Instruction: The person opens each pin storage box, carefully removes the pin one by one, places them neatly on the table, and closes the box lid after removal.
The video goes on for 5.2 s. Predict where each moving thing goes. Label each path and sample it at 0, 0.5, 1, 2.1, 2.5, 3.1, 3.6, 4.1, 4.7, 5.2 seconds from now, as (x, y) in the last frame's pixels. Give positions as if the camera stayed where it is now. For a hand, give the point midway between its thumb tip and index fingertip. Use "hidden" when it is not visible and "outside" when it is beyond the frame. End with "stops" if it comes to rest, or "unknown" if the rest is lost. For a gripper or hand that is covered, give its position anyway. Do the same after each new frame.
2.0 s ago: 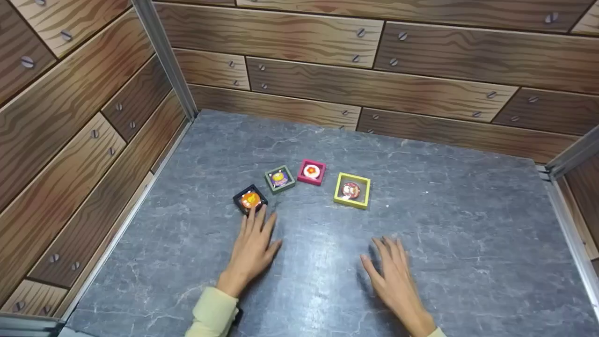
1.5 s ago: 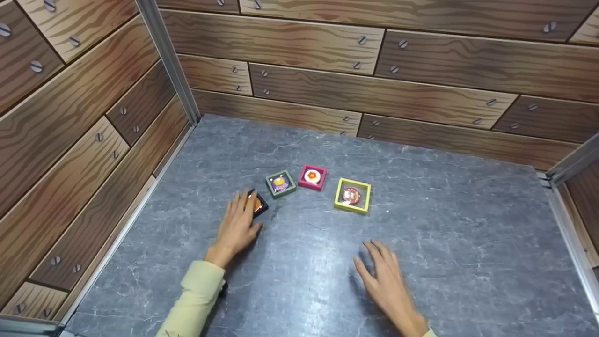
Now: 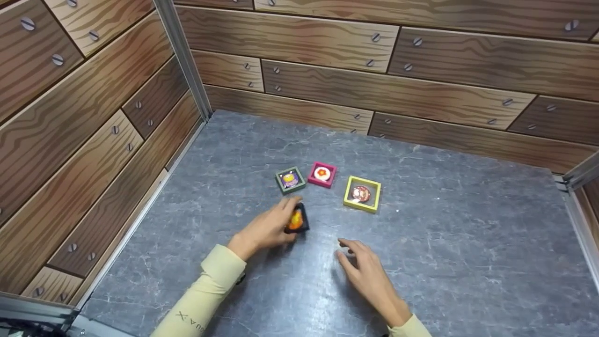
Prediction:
black square pin box: (297, 219) (316, 234) (320, 241) (322, 242) (323, 243) (320, 245) (322, 249) (325, 256) (329, 257) (333, 254)
round orange pin: (296, 220) (315, 235) (319, 242) (322, 242) (322, 244) (318, 247) (320, 251) (322, 257) (327, 258) (328, 254)
left hand: (307, 219) (327, 236) (331, 244) (328, 231) (333, 238) (333, 245) (336, 250) (340, 258) (344, 257) (345, 256)
right hand: (344, 246) (340, 242) (335, 245) (336, 254) (335, 258) (340, 252) (337, 252) (345, 248) (346, 246) (352, 250)

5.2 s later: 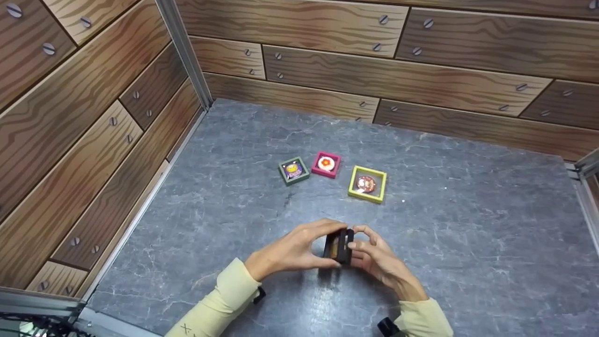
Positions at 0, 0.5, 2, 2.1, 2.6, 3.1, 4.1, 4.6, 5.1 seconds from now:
black square pin box: (339, 246) (338, 244) (313, 237) (312, 237) (304, 230) (296, 223) (294, 221) (287, 219) (283, 218)
round orange pin: (334, 247) (341, 245) (313, 239) (312, 239) (305, 231) (297, 224) (295, 222) (294, 222) (289, 222)
left hand: (351, 248) (347, 245) (322, 236) (320, 235) (303, 223) (292, 216) stops
right hand: (358, 242) (357, 240) (332, 242) (331, 241) (325, 236) (318, 231) (314, 226) (300, 220) (301, 224)

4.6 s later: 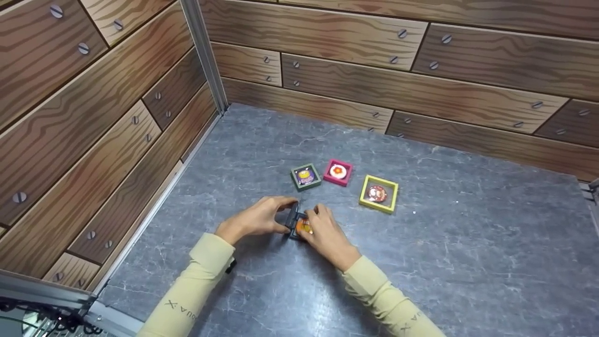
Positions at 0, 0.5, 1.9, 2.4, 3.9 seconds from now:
round orange pin: (304, 227) (299, 227) (314, 232) (330, 235) (360, 244)
right hand: (311, 226) (311, 230) (322, 236) (337, 239) (365, 247)

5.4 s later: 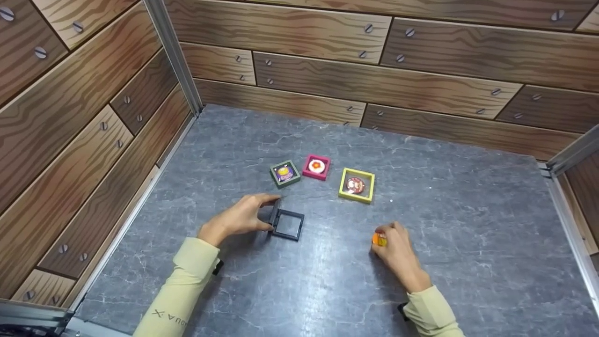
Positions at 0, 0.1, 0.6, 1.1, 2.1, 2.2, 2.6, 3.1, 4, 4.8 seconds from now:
left hand: (286, 215) (286, 215) (286, 215) (287, 215) (291, 219) (292, 219) (293, 219) (295, 220) (299, 223) (303, 227)
right hand: (381, 243) (382, 242) (387, 242) (387, 242) (382, 236) (381, 234) (359, 226) (331, 221) (304, 220) (309, 225)

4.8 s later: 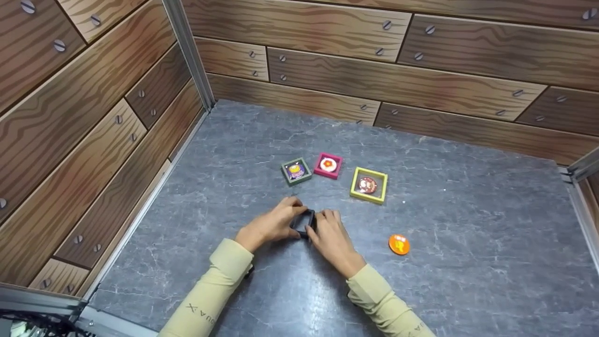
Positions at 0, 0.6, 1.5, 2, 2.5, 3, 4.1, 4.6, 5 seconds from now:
green box with purple pin: (296, 171) (296, 171) (296, 171) (302, 169) (302, 166) (306, 167) (307, 179) (307, 189) (316, 192)
left hand: (313, 226) (314, 228) (295, 175) (307, 167) (309, 167) (314, 169) (314, 185) (316, 192) (329, 196)
right hand: (319, 224) (321, 224) (320, 225) (320, 225) (320, 224) (321, 222) (323, 222) (324, 221) (335, 214)

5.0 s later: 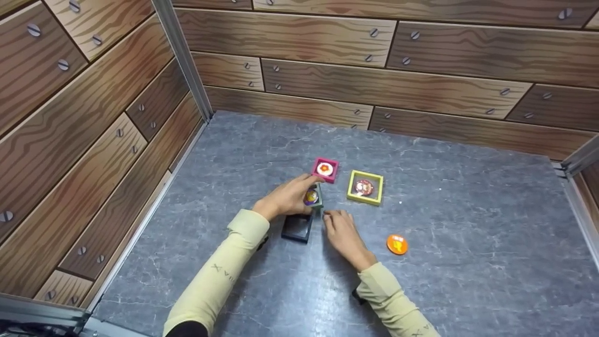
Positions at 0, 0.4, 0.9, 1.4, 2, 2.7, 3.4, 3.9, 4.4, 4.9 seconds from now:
green box with purple pin: (313, 196) (318, 204) (321, 213) (323, 223) (327, 228) (329, 230) stops
left hand: (326, 200) (332, 207) (335, 216) (336, 226) (336, 232) (333, 232) (339, 224) (334, 227) stops
right hand: (333, 217) (339, 214) (337, 220) (342, 218) (343, 224) (349, 228) (346, 236) stops

